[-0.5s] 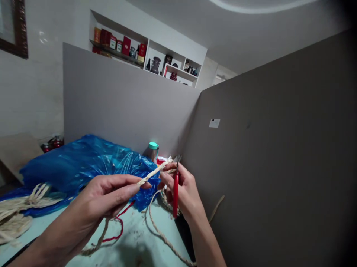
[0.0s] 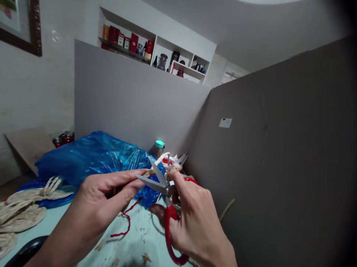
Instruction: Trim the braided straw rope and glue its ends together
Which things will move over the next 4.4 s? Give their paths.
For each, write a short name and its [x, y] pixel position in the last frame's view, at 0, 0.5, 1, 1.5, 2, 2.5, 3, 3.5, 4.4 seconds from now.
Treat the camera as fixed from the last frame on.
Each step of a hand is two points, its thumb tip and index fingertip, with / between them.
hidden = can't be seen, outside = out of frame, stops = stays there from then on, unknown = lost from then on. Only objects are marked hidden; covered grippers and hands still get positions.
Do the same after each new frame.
red-handled scissors: [170, 199] [182, 195] [167, 198] [166, 198] [188, 185] [203, 179] [207, 177] [200, 181] [197, 180]
braided straw rope: [158, 161] [159, 165] [156, 162] [156, 162] [162, 170] [178, 173] [178, 177] [175, 176] [173, 178]
left hand: [146, 181]/[154, 174] [146, 188]/[151, 177] [142, 184]/[149, 177] [142, 185]/[146, 177] [149, 189]/[155, 179] [167, 194]/[167, 194] [160, 190]/[162, 186] [162, 194]/[161, 189] unknown
right hand: [161, 208]/[166, 194] [172, 203]/[173, 190] [161, 202]/[167, 198] [169, 208]/[167, 202] [167, 178]/[170, 177] [179, 175]/[186, 164] [183, 172]/[191, 165] [175, 179]/[183, 164] [172, 178]/[181, 158]

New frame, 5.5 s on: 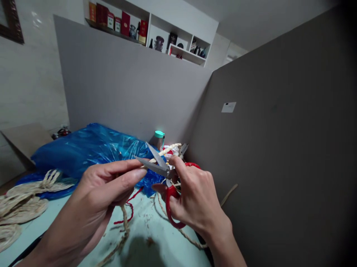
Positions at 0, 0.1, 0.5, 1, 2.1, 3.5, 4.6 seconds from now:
red-handled scissors: [171, 180] [170, 179] [169, 176] [189, 167] [193, 168] [182, 168] [172, 184]
braided straw rope: [163, 153] [162, 152] [161, 150] [166, 162] [175, 163] [168, 157] [164, 156]
left hand: [154, 171]/[151, 158] [153, 171]/[149, 159] [157, 168]/[153, 156] [158, 177]/[159, 175] [155, 179]/[154, 193] [158, 171]/[154, 192] [152, 169]/[155, 165]
right hand: [161, 184]/[166, 166] [160, 183]/[165, 168] [173, 181]/[167, 175] [166, 162]/[173, 158] [165, 177]/[175, 154] [159, 175]/[175, 166] [174, 192]/[176, 188]

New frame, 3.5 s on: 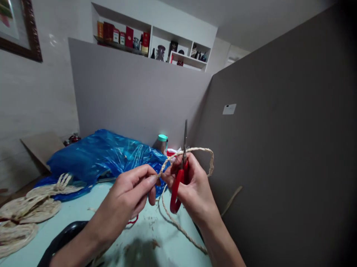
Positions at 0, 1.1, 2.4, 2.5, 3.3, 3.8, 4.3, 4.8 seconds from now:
red-handled scissors: [182, 169] [174, 185] [180, 176] [181, 175] [184, 173] [182, 176] stops
braided straw rope: [168, 159] [166, 159] [156, 160] [156, 159] [158, 162] [160, 168] [160, 166] [157, 166]
left hand: [160, 173]/[156, 193] [153, 171]/[157, 167] [153, 168]/[156, 163] [154, 172]/[155, 165] [158, 169]/[159, 166] [155, 176]/[158, 163] [158, 170]/[158, 167] [154, 171]/[156, 166]
right hand: [160, 176]/[176, 168] [176, 193]/[178, 189] [172, 177]/[174, 176] [172, 177]/[176, 176] [175, 177]/[181, 175] [182, 183]/[182, 177] [170, 178]/[178, 176] [172, 179]/[176, 171]

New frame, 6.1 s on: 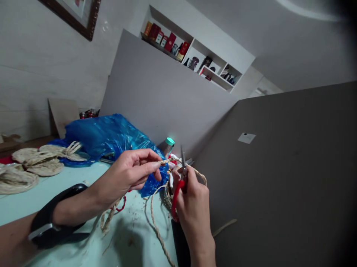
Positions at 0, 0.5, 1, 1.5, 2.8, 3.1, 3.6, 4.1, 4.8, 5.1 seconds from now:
red-handled scissors: [181, 180] [186, 178] [196, 177] [211, 179] [176, 187] [177, 186] [170, 186] [165, 183] [163, 182] [163, 181]
braided straw rope: [166, 161] [175, 169] [176, 169] [174, 172] [171, 155] [172, 154] [168, 155] [166, 153] [168, 156] [167, 156]
left hand: [166, 162]/[165, 166] [167, 174]/[173, 173] [169, 176]/[170, 175] [155, 186]/[153, 189] [165, 165]/[166, 163] [162, 165]/[162, 162] [159, 162]/[162, 158] [157, 162]/[160, 160] [158, 164]/[162, 164] [158, 165]/[159, 167]
right hand: [175, 175]/[174, 178] [169, 168]/[175, 171] [181, 167]/[186, 167] [197, 165]/[203, 169] [166, 192]/[173, 184] [171, 193]/[174, 184] [162, 192]/[174, 192] [169, 191]/[165, 184] [162, 183]/[165, 181] [167, 188]/[164, 180]

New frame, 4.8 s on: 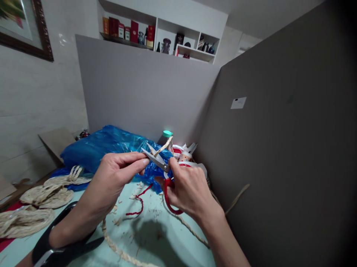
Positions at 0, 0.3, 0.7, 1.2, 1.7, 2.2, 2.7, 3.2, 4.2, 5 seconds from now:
red-handled scissors: [167, 175] [168, 174] [168, 174] [193, 158] [205, 160] [209, 158] [194, 161] [174, 177] [183, 166] [175, 175]
braided straw rope: [162, 149] [162, 150] [163, 150] [166, 157] [173, 168] [175, 166] [168, 154] [166, 151] [162, 151] [168, 149]
left hand: [152, 160]/[156, 159] [153, 161]/[155, 164] [154, 161]/[155, 164] [162, 164]/[162, 166] [172, 174]/[169, 187] [174, 175]/[172, 180] [157, 158]/[161, 153] [149, 165]/[151, 158] [155, 159]/[154, 155] [154, 160]/[158, 161]
right hand: [166, 176]/[169, 173] [174, 179]/[169, 173] [173, 177]/[168, 173] [175, 154]/[180, 156] [177, 159]/[194, 156] [184, 155]/[198, 154] [179, 163]/[193, 167] [170, 181]/[176, 176] [175, 167]/[180, 171] [173, 178]/[174, 176]

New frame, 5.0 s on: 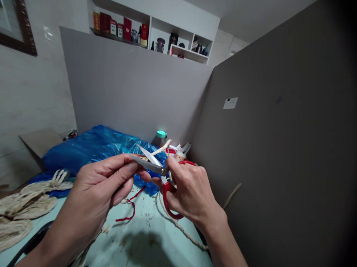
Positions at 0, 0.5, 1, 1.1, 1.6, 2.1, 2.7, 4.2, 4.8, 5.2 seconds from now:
red-handled scissors: [167, 177] [181, 163] [191, 160] [189, 159] [189, 158] [181, 162] [199, 158] [196, 160] [199, 155] [170, 179]
braided straw rope: [159, 151] [158, 155] [163, 164] [162, 165] [162, 174] [160, 174] [167, 175] [166, 162] [155, 156] [148, 156]
left hand: [143, 162]/[148, 163] [148, 166]/[148, 161] [160, 180]/[162, 174] [161, 180]/[163, 176] [160, 179]/[159, 178] [159, 175]/[150, 185] [162, 182]/[160, 182] [160, 172]/[153, 171] [155, 166]/[152, 157] [155, 167]/[151, 156]
right hand: [165, 181]/[167, 178] [167, 166]/[174, 170] [163, 164]/[175, 151] [161, 169]/[174, 150] [162, 179]/[175, 151] [152, 184]/[168, 155] [170, 173]/[184, 147] [180, 154]/[185, 150] [187, 161]/[193, 153] [166, 186]/[169, 174]

